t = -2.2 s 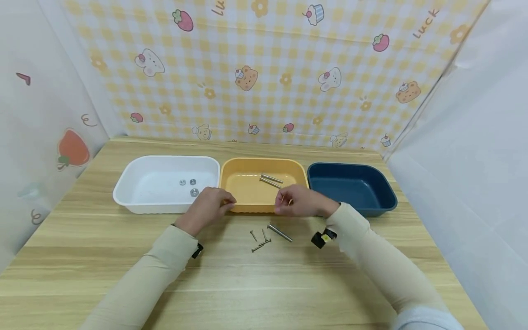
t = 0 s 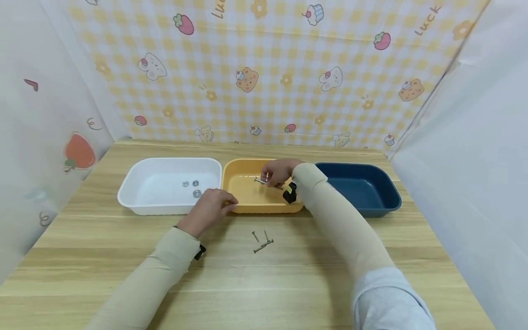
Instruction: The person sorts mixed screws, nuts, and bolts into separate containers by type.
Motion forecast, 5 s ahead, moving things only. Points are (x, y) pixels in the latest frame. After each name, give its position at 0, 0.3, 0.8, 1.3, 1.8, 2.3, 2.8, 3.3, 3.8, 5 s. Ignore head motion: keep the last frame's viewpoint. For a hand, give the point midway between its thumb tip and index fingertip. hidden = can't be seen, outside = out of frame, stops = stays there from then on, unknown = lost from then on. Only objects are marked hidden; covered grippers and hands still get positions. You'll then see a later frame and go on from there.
small dark screw: (256, 237) (256, 237) (256, 237) (256, 237) (256, 237) (256, 237) hidden hidden hidden (330, 189)
left hand: (233, 207) (233, 207) (233, 207) (233, 209) (256, 215) (255, 238) (248, 240) (261, 232) (289, 218) (322, 177)
right hand: (263, 186) (264, 188) (263, 193) (286, 173) (371, 159) (400, 180) (389, 190) (391, 190) stops

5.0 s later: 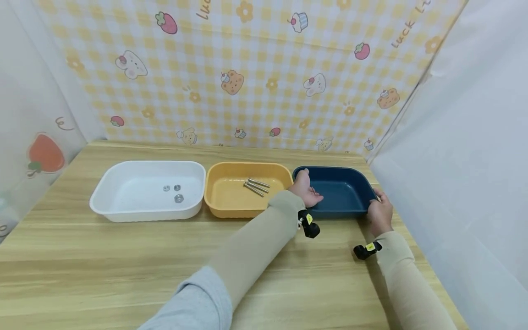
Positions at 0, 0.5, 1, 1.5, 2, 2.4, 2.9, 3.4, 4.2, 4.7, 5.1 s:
small dark screw: (314, 192) (311, 190) (308, 187) (305, 185) stops
small thin screw: (252, 239) (252, 239) (252, 239) (252, 239) (252, 239) (262, 232) (273, 222) (284, 212) (303, 201) (313, 195) hidden
left hand: (307, 180) (304, 179) (303, 169) (281, 208) (256, 242) (245, 245) (253, 237) (284, 213) (311, 176) stops

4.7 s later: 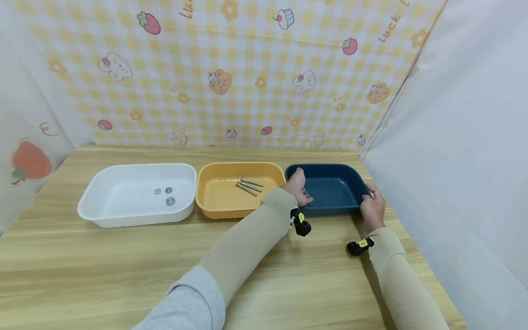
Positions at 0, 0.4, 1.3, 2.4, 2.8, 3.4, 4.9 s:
dark metal screw: hidden hidden hidden hidden (280, 223) hidden (304, 181)
left hand: (298, 175) (299, 174) (263, 237) (242, 247) (277, 226) (307, 181) (295, 185)

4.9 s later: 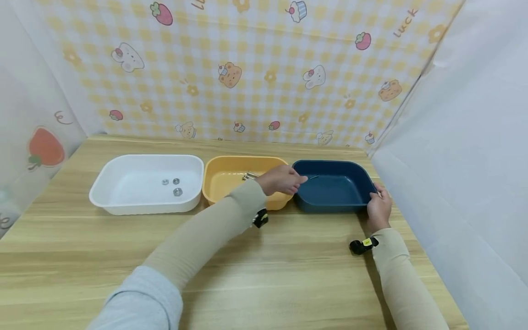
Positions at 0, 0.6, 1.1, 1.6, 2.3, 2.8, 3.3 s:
dark metal screw: (312, 178) (313, 189) (313, 189) (313, 189) (313, 189) hidden hidden
left hand: (302, 181) (235, 228) (213, 237) (247, 228) (306, 189) (314, 175) (314, 168)

